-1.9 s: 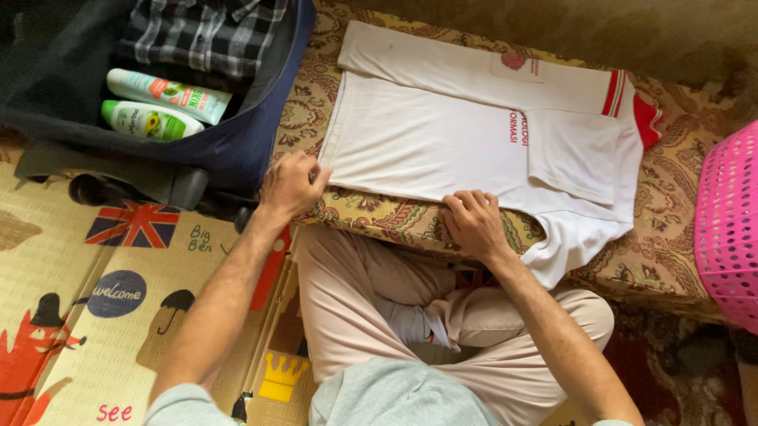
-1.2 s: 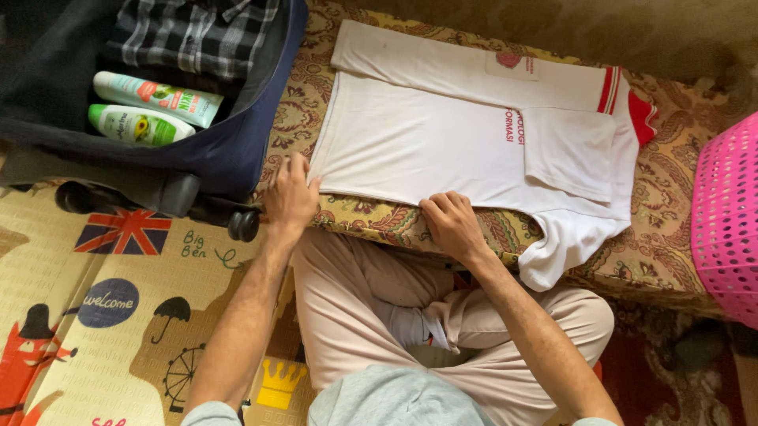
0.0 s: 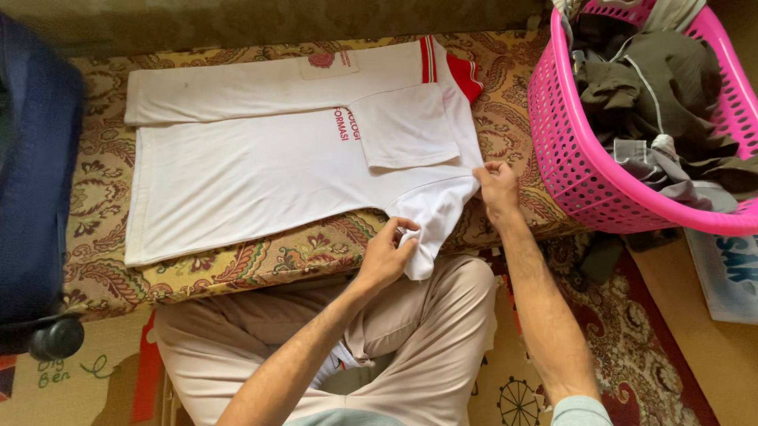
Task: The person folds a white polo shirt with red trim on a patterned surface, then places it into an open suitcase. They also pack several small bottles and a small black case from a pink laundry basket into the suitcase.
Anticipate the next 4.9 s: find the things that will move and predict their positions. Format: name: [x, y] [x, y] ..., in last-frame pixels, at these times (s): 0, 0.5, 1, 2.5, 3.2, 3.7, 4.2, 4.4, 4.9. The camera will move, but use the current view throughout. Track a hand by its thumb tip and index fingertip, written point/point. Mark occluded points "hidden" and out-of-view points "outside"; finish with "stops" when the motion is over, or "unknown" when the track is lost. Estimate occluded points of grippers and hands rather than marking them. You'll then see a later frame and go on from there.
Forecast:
white polo shirt with red trim: [310, 146] [312, 143] [315, 145] [319, 144] [328, 147] [329, 144] [324, 146] stops
left hand: [413, 241]/[414, 229] [409, 237]/[412, 228] [408, 241]/[411, 233] [406, 197]/[406, 198] [440, 230]/[436, 224] [457, 258]/[459, 245] [426, 279]/[434, 271] [428, 285]/[435, 279] [435, 267]/[441, 253]
right hand: [474, 166]/[481, 161] [457, 182]/[461, 192] [466, 181]/[467, 169] [440, 215]/[444, 209] [507, 229]/[506, 216] [528, 255]/[526, 242] [515, 274]/[511, 263] [510, 283]/[498, 272] [520, 275]/[502, 255]

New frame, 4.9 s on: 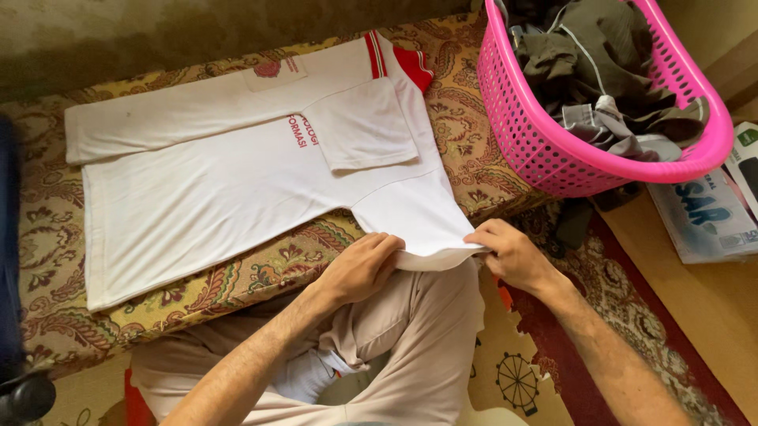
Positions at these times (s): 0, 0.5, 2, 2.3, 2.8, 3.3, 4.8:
white polo shirt with red trim: [270, 160] [269, 150] [263, 119] [264, 116] [266, 113] [260, 116] [236, 110]
left hand: [400, 259]/[404, 244] [373, 203]/[384, 177] [354, 73]/[350, 44] [352, 82]/[357, 72] [364, 43]/[352, 43] [332, 93]/[314, 77] [138, 240]/[109, 219]
right hand: [486, 253]/[466, 236] [450, 169]/[448, 166] [404, 74]/[402, 79] [414, 101]/[412, 102] [410, 100]/[413, 105] [415, 100]/[419, 107] [281, 171]/[265, 154]

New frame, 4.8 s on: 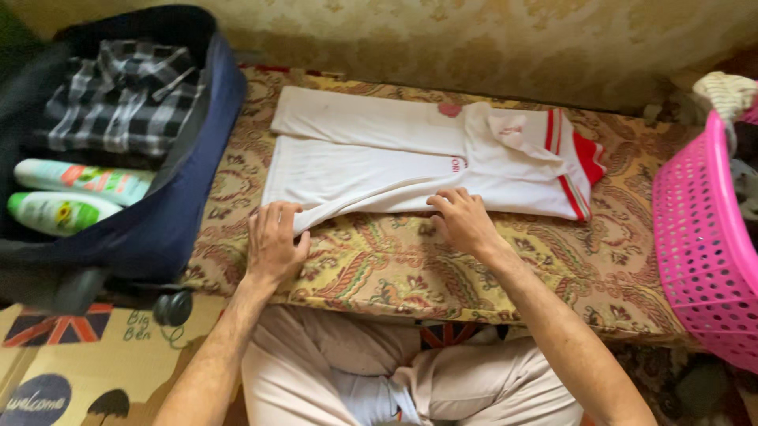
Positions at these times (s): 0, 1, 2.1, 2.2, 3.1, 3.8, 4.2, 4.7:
white polo shirt with red trim: [432, 160] [406, 160] [414, 149] [415, 150] [416, 152] [429, 152] [429, 149] [434, 154]
left hand: [307, 233]/[299, 208] [257, 189]/[264, 192] [280, 157]/[276, 161] [279, 158]/[275, 162] [331, 189]/[323, 161] [342, 200]/[333, 159] [403, 194]/[398, 167] [410, 197]/[403, 166]
right hand: [437, 221]/[431, 201] [317, 196]/[322, 187] [316, 150]/[332, 152] [318, 151]/[334, 153] [365, 172]/[377, 172] [395, 171]/[420, 173] [416, 175]/[429, 174] [441, 172]/[458, 166]

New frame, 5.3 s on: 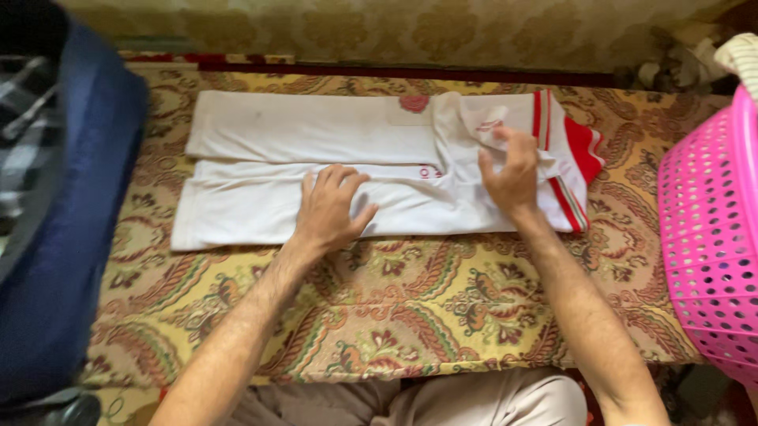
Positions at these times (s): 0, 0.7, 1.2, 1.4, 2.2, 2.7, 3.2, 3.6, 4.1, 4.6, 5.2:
white polo shirt with red trim: [388, 169] [385, 174] [383, 172] [385, 171] [382, 172] [378, 172] [378, 176] [374, 174] [373, 170] [364, 173] [363, 173]
left hand: [373, 209]/[365, 178] [483, 223]/[481, 179] [539, 190]/[530, 146] [539, 204]/[536, 156] [542, 221]/[551, 177] [541, 234]/[540, 224] [543, 246]/[543, 237] [462, 215]/[467, 192] [454, 227]/[451, 192] [380, 250]/[373, 211] [221, 226]/[209, 203]
right hand: [480, 147]/[494, 131] [534, 124]/[544, 131] [506, 114]/[516, 122] [522, 101]/[524, 105] [541, 138]/[549, 139] [556, 215]/[555, 221] [557, 225]/[568, 211] [535, 224]/[538, 212] [491, 221]/[494, 193] [487, 219]/[492, 197] [314, 262]/[315, 222]

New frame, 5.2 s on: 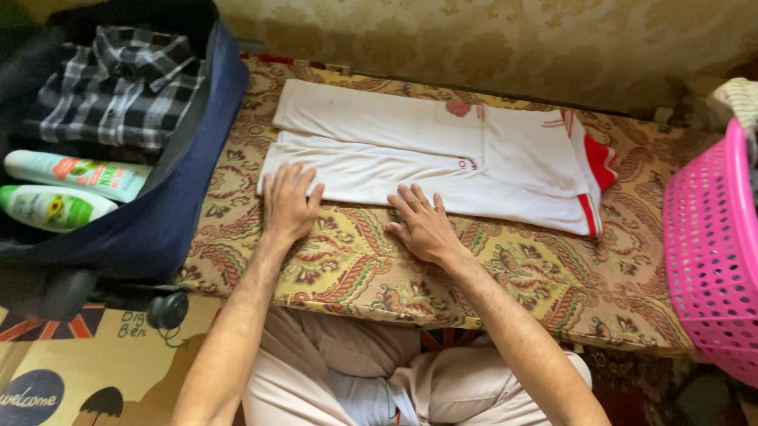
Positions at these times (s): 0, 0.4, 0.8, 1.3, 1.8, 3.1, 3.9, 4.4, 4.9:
white polo shirt with red trim: [438, 160] [431, 154] [422, 150] [417, 146] [425, 143] [483, 160] [480, 165] [479, 166] [467, 190]
left hand: [321, 186]/[312, 168] [297, 166]/[262, 148] [297, 152]/[282, 152] [298, 140]/[281, 139] [305, 145]/[295, 147] [460, 180]/[449, 180] [404, 170]/[385, 165] [382, 186]/[361, 203] [377, 235]/[359, 248]
right hand: [388, 225]/[392, 195] [348, 209]/[354, 184] [320, 150]/[316, 149] [284, 108]/[272, 100] [299, 100]/[293, 99] [458, 111]/[453, 113] [464, 167]/[469, 157] [510, 223]/[507, 209] [523, 246]/[519, 238]

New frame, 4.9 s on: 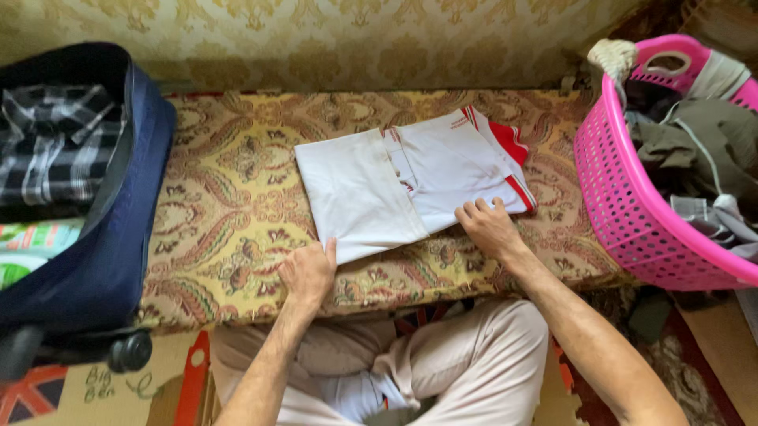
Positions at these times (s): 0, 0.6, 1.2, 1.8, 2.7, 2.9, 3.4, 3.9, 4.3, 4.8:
white polo shirt with red trim: [409, 181] [408, 199] [411, 190] [410, 191] [413, 191] [414, 191] [408, 195] stops
left hand: [334, 240]/[320, 257] [354, 218]/[359, 206] [375, 166]/[380, 168] [376, 161]/[384, 158] [399, 172]/[398, 163] [406, 230]/[396, 217] [412, 261]/[404, 247] [415, 259]/[419, 246] [410, 253]/[412, 238] [419, 273]/[422, 233]
right hand: [471, 222]/[466, 215] [420, 236]/[431, 232] [400, 230]/[409, 219] [405, 211]/[408, 206] [412, 214]/[427, 212] [421, 229]/[438, 226] [428, 226]/[425, 221] [429, 209]/[432, 207] [429, 225]/[436, 227] [427, 235]/[438, 234]

